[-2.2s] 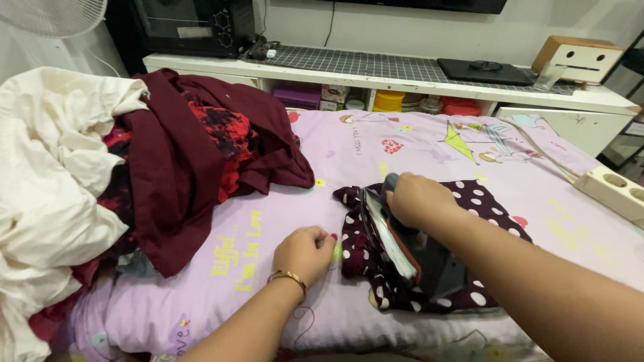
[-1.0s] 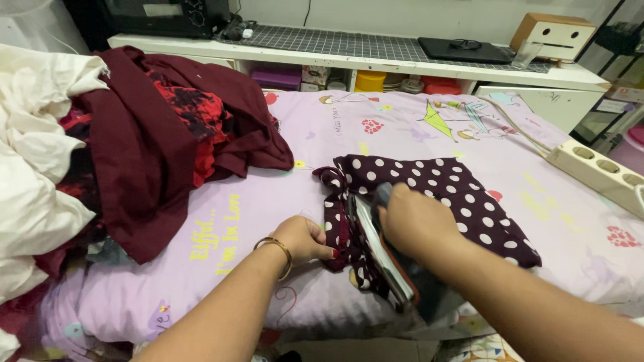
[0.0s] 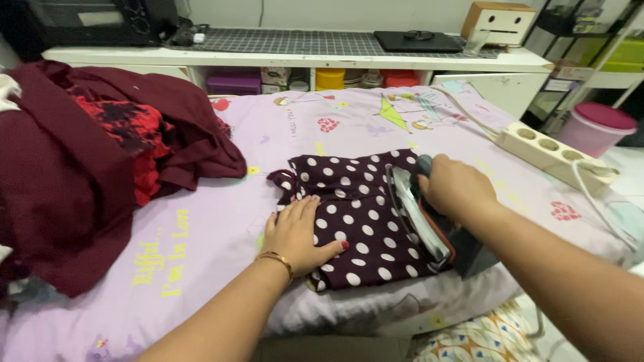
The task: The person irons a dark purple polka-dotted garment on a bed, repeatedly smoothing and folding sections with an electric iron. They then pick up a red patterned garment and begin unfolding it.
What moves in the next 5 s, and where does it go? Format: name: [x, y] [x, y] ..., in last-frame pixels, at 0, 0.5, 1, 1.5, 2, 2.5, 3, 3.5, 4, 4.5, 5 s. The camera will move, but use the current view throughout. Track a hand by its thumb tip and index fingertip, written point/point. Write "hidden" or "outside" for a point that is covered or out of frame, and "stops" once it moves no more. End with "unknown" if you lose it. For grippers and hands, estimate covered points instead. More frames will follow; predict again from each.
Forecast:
dark grey electric iron: [441, 223] [467, 229] [396, 216] [404, 232] [409, 227] [410, 235] [419, 236] [347, 239] [329, 245] [437, 223] [411, 185]
dark purple polka-dot shirt: [367, 221] [362, 222] [346, 226] stops
left hand: [343, 244]/[314, 197] [312, 204]/[295, 199] [313, 197]/[301, 199] [317, 215]/[304, 200] [313, 195]/[313, 194] [317, 215]/[317, 215] [304, 211]/[312, 212] [276, 228]/[274, 226] [271, 231]/[269, 228] [271, 228]/[268, 229] [271, 225]/[265, 229]
right hand: [424, 180]/[444, 181] [434, 189]/[454, 187] [378, 190]/[397, 186] [387, 205]/[407, 199] [382, 191]/[399, 187] [382, 195]/[401, 190] [390, 192]/[411, 190] [339, 196]/[359, 189] [336, 202]/[354, 197] [429, 182]/[451, 182] [411, 157]/[430, 158]

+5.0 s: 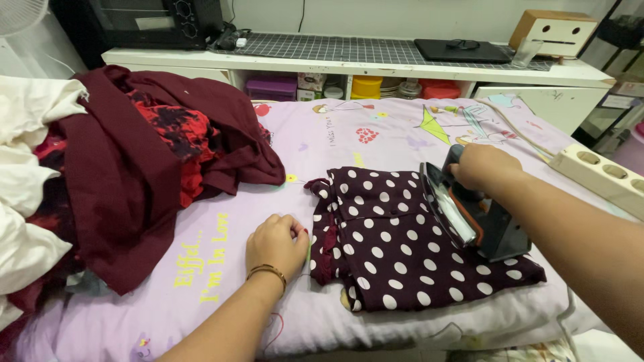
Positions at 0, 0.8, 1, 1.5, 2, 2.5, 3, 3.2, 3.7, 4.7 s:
dark grey electric iron: [473, 209] [381, 229] [363, 221] [499, 241] [536, 231] [597, 217] stops
dark purple polka-dot shirt: [402, 241] [402, 241] [402, 241] [402, 241] [402, 241] [420, 242] [434, 151] [355, 108] [388, 196] [392, 220]
left hand: [304, 231]/[298, 235] [317, 206]/[302, 195] [314, 220]/[303, 208] [349, 225]/[320, 193] [357, 248]/[319, 193] [341, 223]/[336, 227] [364, 119]/[395, 139] [335, 117]/[365, 123] [337, 231]/[330, 234] [337, 192]/[336, 188]
right hand: [454, 171]/[475, 172] [371, 190]/[389, 181] [353, 181]/[371, 175] [470, 197]/[492, 193] [510, 192]/[533, 183] [473, 194]/[492, 201] [430, 101]/[428, 90] [384, 133]/[380, 116] [452, 253]/[434, 228] [418, 187]/[417, 188]

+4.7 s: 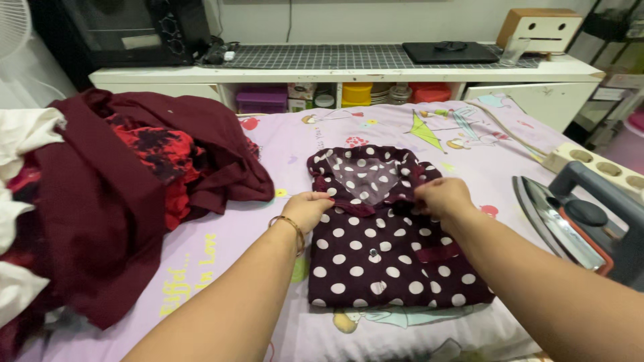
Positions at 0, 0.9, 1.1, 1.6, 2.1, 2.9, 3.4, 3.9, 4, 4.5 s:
dark grey electric iron: [584, 221] [580, 223] [552, 219] [449, 272] [449, 286] [472, 252] [515, 276] [396, 265] [382, 256] [393, 288]
dark purple polka-dot shirt: [387, 231] [389, 232] [389, 232] [369, 228] [365, 226] [377, 229] [379, 230] [344, 216] [339, 214] [357, 209]
left hand: [331, 203]/[330, 199] [387, 296]/[388, 270] [399, 319]/[402, 298] [337, 279]/[323, 274] [331, 268]/[322, 269] [337, 299]/[325, 272] [322, 299]/[310, 301] [316, 303]/[307, 306] [314, 305]/[306, 308] [300, 293]/[290, 301]
right hand: [414, 193]/[412, 194] [558, 187]/[585, 175] [524, 185]/[545, 173] [418, 227]/[447, 220] [419, 249]/[450, 241] [448, 207]/[478, 206] [466, 227]/[499, 223] [353, 225]/[385, 221] [338, 218]/[370, 212] [351, 254]/[375, 237]

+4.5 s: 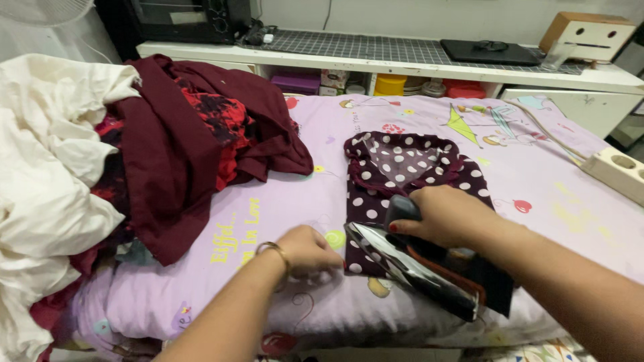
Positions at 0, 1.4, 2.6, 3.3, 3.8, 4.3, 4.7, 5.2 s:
dark grey electric iron: [433, 263] [557, 274] [569, 221] [569, 221] [569, 221] [569, 221] [583, 198] [488, 194]
dark purple polka-dot shirt: [402, 189] [418, 212] [438, 219] [438, 216] [432, 214] stops
left hand: [340, 261]/[330, 267] [350, 228]/[339, 213] [434, 183]/[429, 183] [422, 189]/[429, 175] [427, 197]/[422, 200] [420, 199]/[412, 189] [421, 207]/[422, 184] [371, 235]/[345, 203]
right hand: [394, 229]/[417, 217] [514, 227]/[547, 230] [528, 164]/[526, 158] [458, 165]/[437, 165] [460, 163]/[445, 160] [568, 169]/[597, 160] [573, 169]/[602, 186] [468, 161]/[485, 167]

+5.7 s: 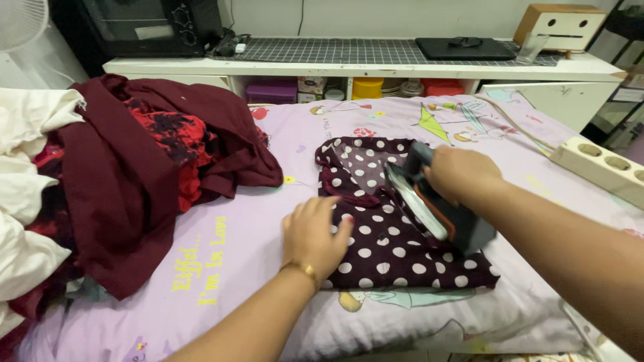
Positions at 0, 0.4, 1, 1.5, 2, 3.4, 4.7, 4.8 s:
dark grey electric iron: [438, 203] [475, 188] [451, 223] [463, 241] [580, 251] [566, 217] stops
dark purple polka-dot shirt: [387, 221] [387, 221] [387, 221] [387, 221] [397, 229] [384, 182] [387, 228] [385, 230]
left hand: [348, 224]/[337, 202] [369, 199]/[369, 187] [387, 229]/[385, 219] [343, 237]/[314, 229] [341, 247]/[322, 243] [327, 128]/[327, 131] [319, 198]/[308, 191] [316, 196]/[311, 195]
right hand: [426, 170]/[445, 181] [453, 164]/[477, 164] [434, 191]/[453, 194] [441, 197]/[459, 195] [536, 194]/[558, 184] [453, 143]/[445, 137] [411, 186]/[419, 180] [407, 192]/[415, 187]

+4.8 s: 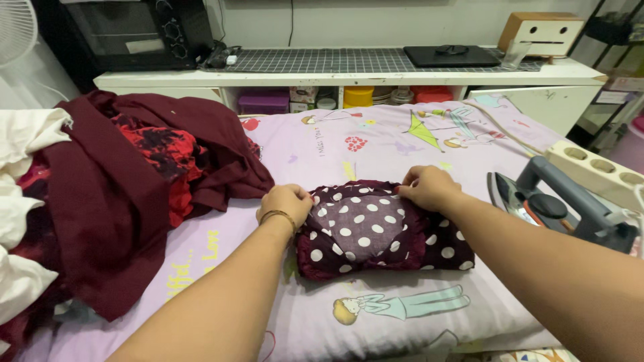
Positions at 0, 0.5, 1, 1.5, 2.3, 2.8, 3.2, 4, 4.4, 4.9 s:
dark grey electric iron: [553, 206] [553, 206] [551, 226] [413, 309] [395, 259] [401, 300] [380, 311] [395, 276] [397, 264] [351, 293]
dark purple polka-dot shirt: [380, 229] [383, 223] [376, 228] [358, 231] [357, 231] [357, 231] [354, 231] [354, 234] [357, 232] [340, 243]
left hand: [312, 197]/[306, 196] [305, 176]/[295, 174] [291, 236]/[275, 232] [324, 258]/[312, 260] [321, 275]/[321, 272] [323, 278]/[321, 272] [324, 275]/[321, 269] [320, 279]/[319, 276] [319, 264]/[318, 276] [311, 265]/[301, 277]
right hand: [402, 191]/[410, 186] [422, 170]/[432, 167] [534, 191]/[565, 191] [410, 208]/[435, 201] [406, 194]/[430, 190] [398, 187]/[420, 188] [399, 186]/[421, 186] [410, 199]/[432, 198] [404, 185]/[425, 180] [397, 202]/[405, 187]

